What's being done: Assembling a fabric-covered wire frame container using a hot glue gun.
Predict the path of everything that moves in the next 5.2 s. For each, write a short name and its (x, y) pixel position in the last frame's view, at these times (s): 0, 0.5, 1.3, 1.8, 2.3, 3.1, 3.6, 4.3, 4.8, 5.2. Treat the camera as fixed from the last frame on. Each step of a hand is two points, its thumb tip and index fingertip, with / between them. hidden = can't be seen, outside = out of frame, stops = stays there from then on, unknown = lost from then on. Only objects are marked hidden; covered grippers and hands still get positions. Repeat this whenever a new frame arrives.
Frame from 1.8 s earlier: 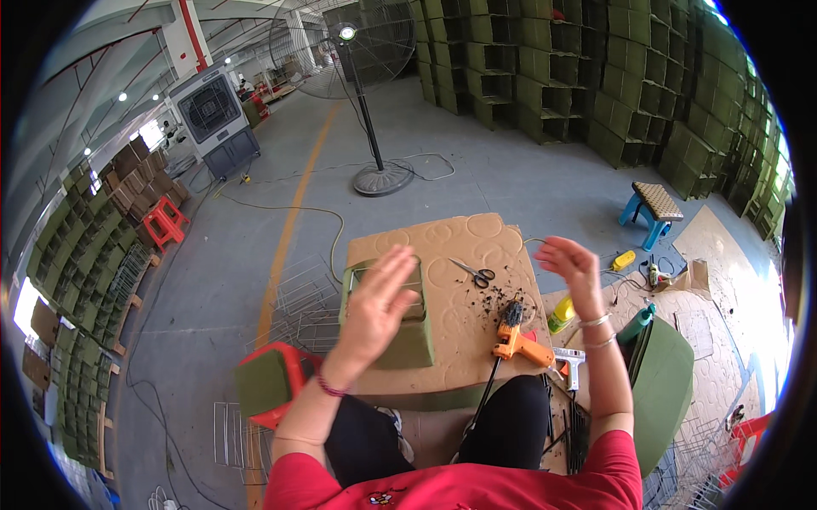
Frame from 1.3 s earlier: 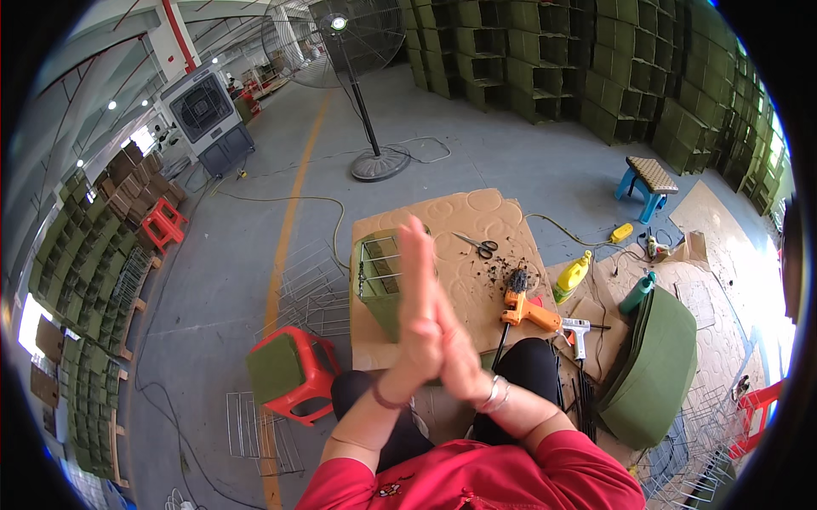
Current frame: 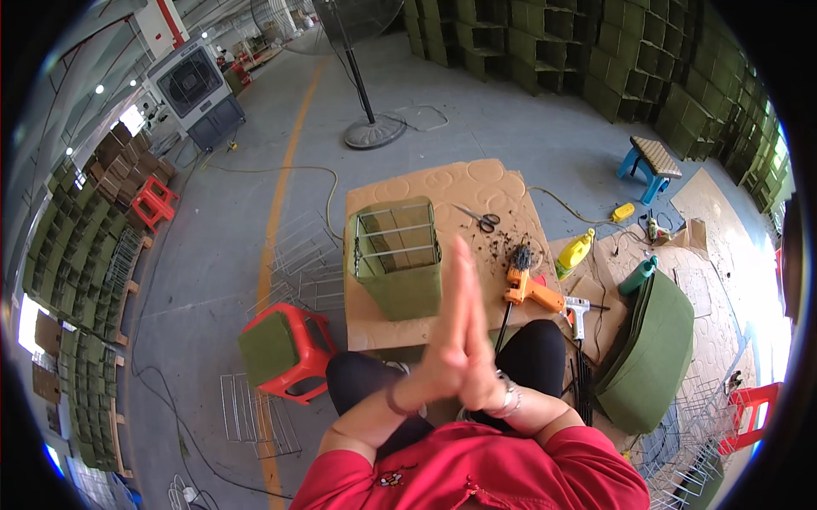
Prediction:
left hand: (462, 356)/(461, 249) (444, 349)/(441, 286) (388, 293)/(393, 277) (394, 283)/(396, 269) (367, 281)/(365, 270) (377, 282)/(387, 259) (409, 284)/(415, 270) (411, 293)/(416, 279) stops
right hand: (468, 365)/(467, 273) (448, 343)/(450, 284) (418, 301)/(404, 276) (417, 286)/(406, 272) (413, 286)/(412, 273) (419, 291)/(407, 271) (467, 306)/(456, 292) (459, 302)/(445, 287) (468, 275)/(459, 259) (470, 280)/(449, 263)

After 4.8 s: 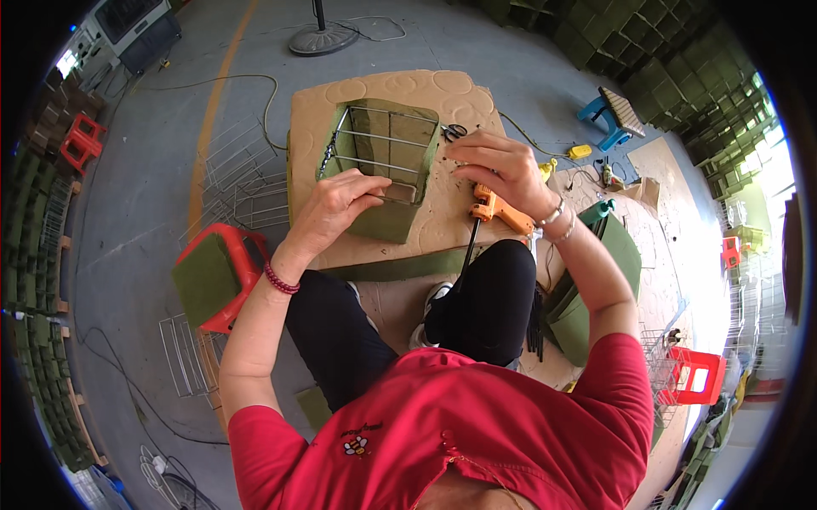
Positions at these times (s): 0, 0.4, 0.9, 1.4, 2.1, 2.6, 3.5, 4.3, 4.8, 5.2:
green fabric-covered wire frame container: (380, 164) (386, 163) (385, 165) (388, 163) (385, 157) (373, 148) (378, 151) (371, 147) stops
left hand: (382, 201)/(391, 181) (381, 204)/(390, 185) (385, 204)/(396, 185) (389, 203)/(399, 186) (397, 188)/(403, 165) (416, 158)/(414, 136) (370, 207)/(378, 195) (391, 164)/(399, 134) (371, 181)/(382, 163) (387, 164)/(404, 137)
right hand: (460, 184)/(452, 163) (455, 191)/(434, 169) (448, 166)/(434, 155) (455, 176)/(446, 167) (437, 199)/(424, 169) (443, 162)/(429, 148) (402, 188)/(399, 169) (433, 161)/(413, 139) (403, 193)/(393, 169) (405, 175)/(403, 170)

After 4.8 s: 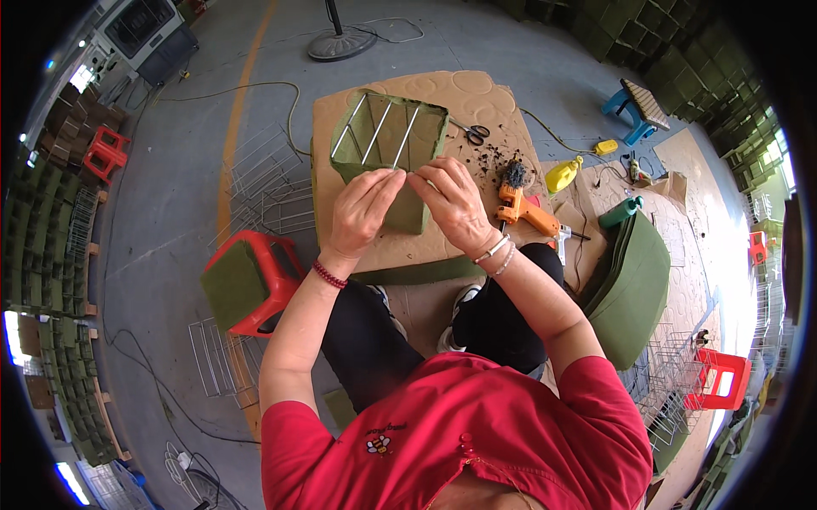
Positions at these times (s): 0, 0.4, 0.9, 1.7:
left hand: (392, 189)/(401, 171) (407, 171)/(422, 143) (377, 166)/(377, 140) (398, 173)/(409, 139)
right hand: (425, 200)/(413, 177) (425, 181)/(424, 177) (438, 169)/(434, 157) (418, 176)/(415, 169)

